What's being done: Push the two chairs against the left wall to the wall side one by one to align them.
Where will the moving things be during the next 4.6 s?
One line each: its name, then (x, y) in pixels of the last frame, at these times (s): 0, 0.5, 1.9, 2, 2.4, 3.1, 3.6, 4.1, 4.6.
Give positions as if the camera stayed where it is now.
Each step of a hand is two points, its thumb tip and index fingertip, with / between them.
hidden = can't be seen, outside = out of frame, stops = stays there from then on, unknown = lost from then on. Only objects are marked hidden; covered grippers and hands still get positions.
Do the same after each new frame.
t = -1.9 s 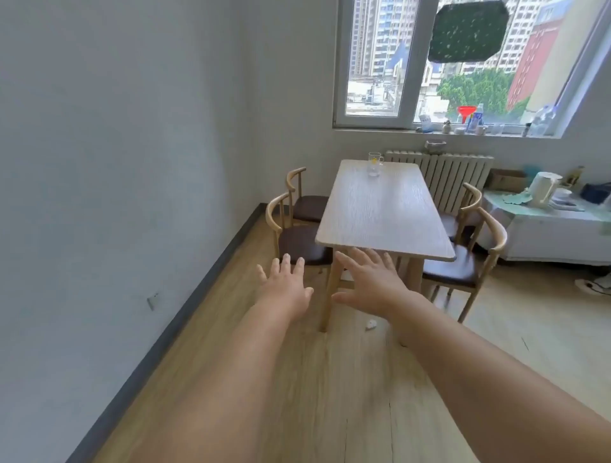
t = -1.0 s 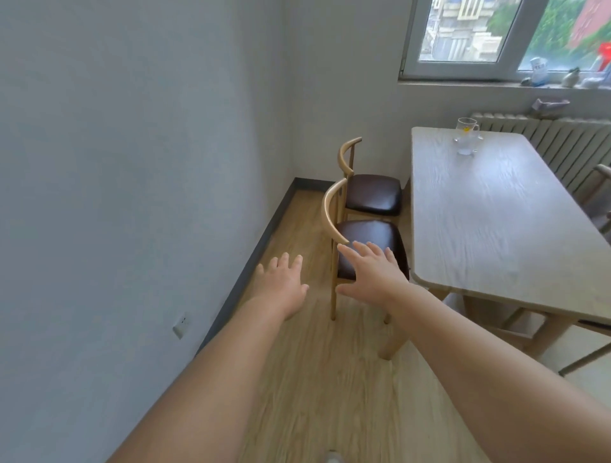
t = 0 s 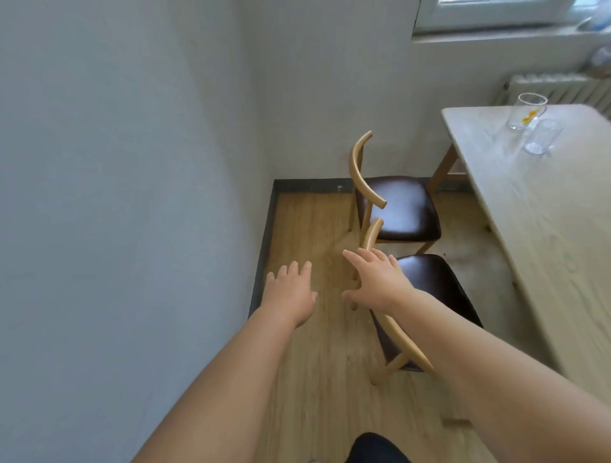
wooden chair with brown seat: (397, 208) (397, 208) (395, 201) (396, 202) (380, 201) (326, 196) (304, 199) stops
left hand: (315, 287)/(307, 256) (334, 207)/(329, 190) (370, 184)/(364, 190) (369, 185)/(364, 190) (347, 181)/(342, 186) (286, 176)/(281, 182) (255, 175)/(253, 180) (262, 168)/(252, 168) (316, 166)/(309, 164)
right hand: (340, 291)/(344, 246) (347, 212)/(356, 187) (374, 205)/(373, 200) (374, 205)/(372, 201) (348, 201)/(349, 195) (287, 192)/(289, 188) (257, 193)/(260, 189) (276, 179)/(285, 181) (325, 180)/(338, 180)

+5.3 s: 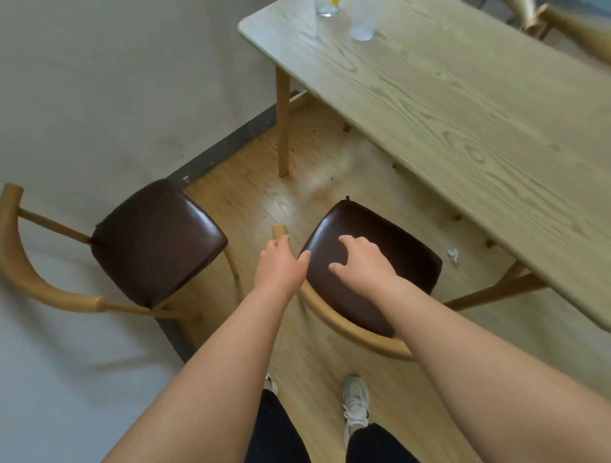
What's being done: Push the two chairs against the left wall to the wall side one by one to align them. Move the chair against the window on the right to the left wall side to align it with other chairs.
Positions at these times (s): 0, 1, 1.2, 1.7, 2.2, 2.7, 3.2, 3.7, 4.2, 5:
wooden chair with brown seat: (374, 267) (362, 261) (360, 261) (354, 269) (309, 308) (267, 358) (260, 367) (252, 354) stops
left hand: (307, 248)/(285, 236) (369, 331)/(344, 337) (374, 328)/(360, 338) (361, 348)/(353, 353) (289, 423)/(280, 431) outside outside outside (417, 424)/(375, 393) outside
right hand: (331, 262)/(342, 234) (418, 362)/(415, 335) (429, 363)/(419, 346) (430, 377)/(403, 376) outside/(332, 449) outside outside outside (449, 438)/(448, 394) outside

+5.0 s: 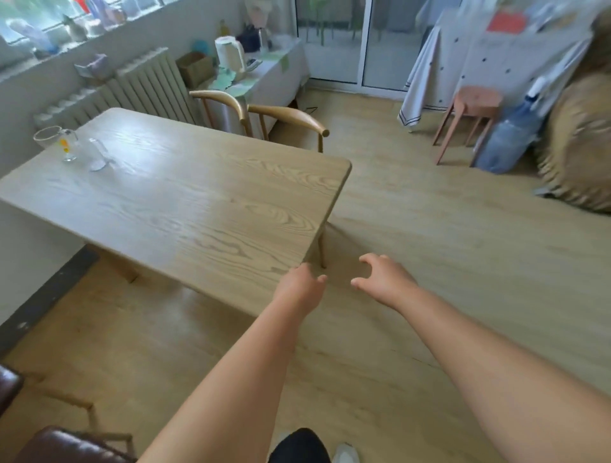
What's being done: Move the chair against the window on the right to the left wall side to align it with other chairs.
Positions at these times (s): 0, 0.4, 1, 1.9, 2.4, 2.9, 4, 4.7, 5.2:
wooden chair with brown seat: (288, 129) (288, 129) (288, 129) (288, 129) (284, 136) (281, 144) (326, 149) (337, 150) (344, 149)
left hand: (322, 275)/(307, 271) (349, 207)/(337, 206) (374, 129)/(365, 132) (315, 103)/(309, 110) (312, 111)/(304, 120) (315, 122)/(311, 126) (369, 143)/(364, 147) (371, 152)/(377, 162) (375, 147)/(377, 154)
right hand: (352, 281)/(361, 258) (383, 206)/(388, 193) (413, 133)/(404, 126) (333, 92)/(325, 91) (306, 99)/(298, 100) (295, 115)/(294, 116) (365, 135)/(364, 139) (362, 125)/(366, 128) (366, 126)/(370, 127)

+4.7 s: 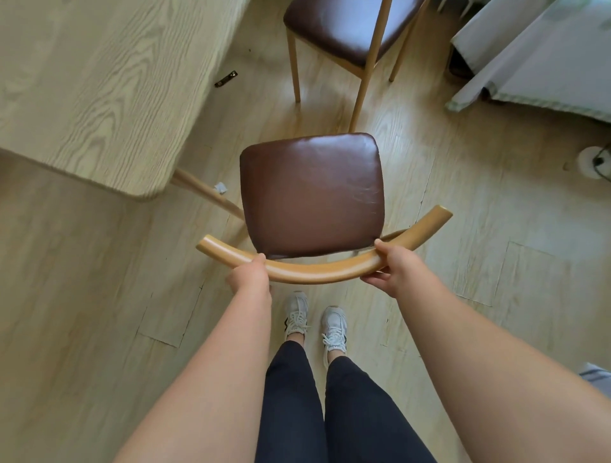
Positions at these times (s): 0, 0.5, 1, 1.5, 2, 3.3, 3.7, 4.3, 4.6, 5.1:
wooden chair with brown seat: (312, 195) (313, 206) (286, 251) (193, 319) (55, 341) outside outside outside outside outside
left hand: (263, 256)/(250, 269) (272, 265)/(267, 270) (222, 293)/(213, 306) (67, 421)/(70, 426) outside outside outside outside outside outside
right hand: (367, 242)/(373, 255) (367, 254)/(374, 263) (335, 267)/(348, 268) (184, 344)/(221, 327) outside/(24, 347) outside outside outside outside outside

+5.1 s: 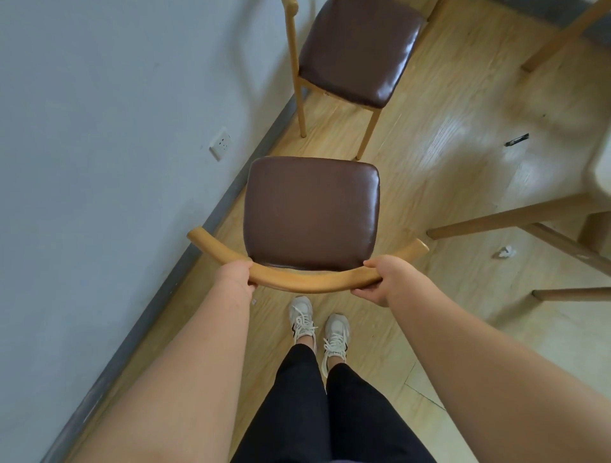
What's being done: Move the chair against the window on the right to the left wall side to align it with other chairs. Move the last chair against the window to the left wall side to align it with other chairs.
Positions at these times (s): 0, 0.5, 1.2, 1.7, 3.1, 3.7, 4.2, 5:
wooden chair with brown seat: (311, 213) (314, 217) (315, 208) (327, 201) (288, 185) (275, 179) (277, 169) (277, 169)
left hand: (254, 264)/(243, 267) (312, 297)/(311, 301) (275, 273)/(269, 272) (227, 213)/(231, 207) (175, 168)/(172, 149) (152, 150)/(156, 139) (184, 142)/(192, 131) (505, 352)/(490, 314)
right hand: (358, 267)/(361, 273) (399, 256)/(412, 256) (385, 273)/(388, 275) (311, 276)/(314, 282) (166, 206)/(182, 187) (147, 185)/(167, 169) (213, 189)/(228, 184) (562, 451)/(563, 439)

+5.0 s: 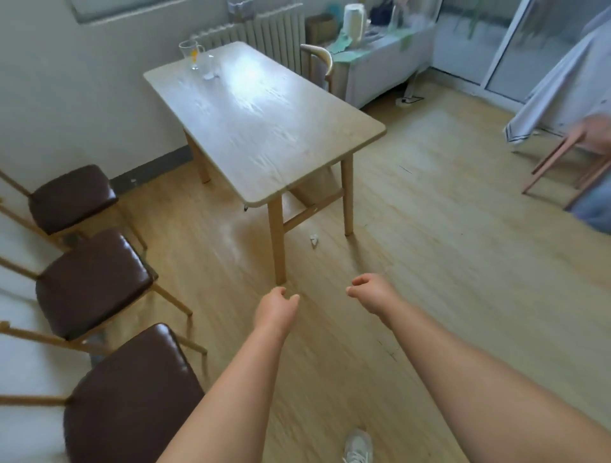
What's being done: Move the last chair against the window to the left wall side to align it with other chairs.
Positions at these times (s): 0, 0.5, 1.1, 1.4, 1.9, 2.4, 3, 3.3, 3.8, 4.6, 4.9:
wooden chair with brown seat: (318, 69) (318, 69) (318, 69) (318, 69) (318, 69) (318, 69) (318, 69) (307, 59) (303, 65) (309, 61) (319, 58)
left hand: (295, 294)/(281, 290) (379, 199)/(365, 197) (419, 114)/(403, 117) (418, 91)/(402, 95) (385, 64)/(374, 70) (362, 43)/(354, 51) (338, 53)/(340, 62) (330, 60)/(335, 71) (327, 70)/(331, 79) (330, 68)/(331, 73) (336, 65)/(338, 72)
right hand: (347, 290)/(351, 284) (415, 197)/(420, 194) (457, 112)/(462, 111) (460, 83)/(461, 84) (409, 55)/(407, 59) (385, 30)/(383, 34) (344, 32)/(341, 35) (330, 40)/(329, 43) (321, 59)/(324, 63) (319, 56)/(324, 57) (330, 53)/(331, 54)

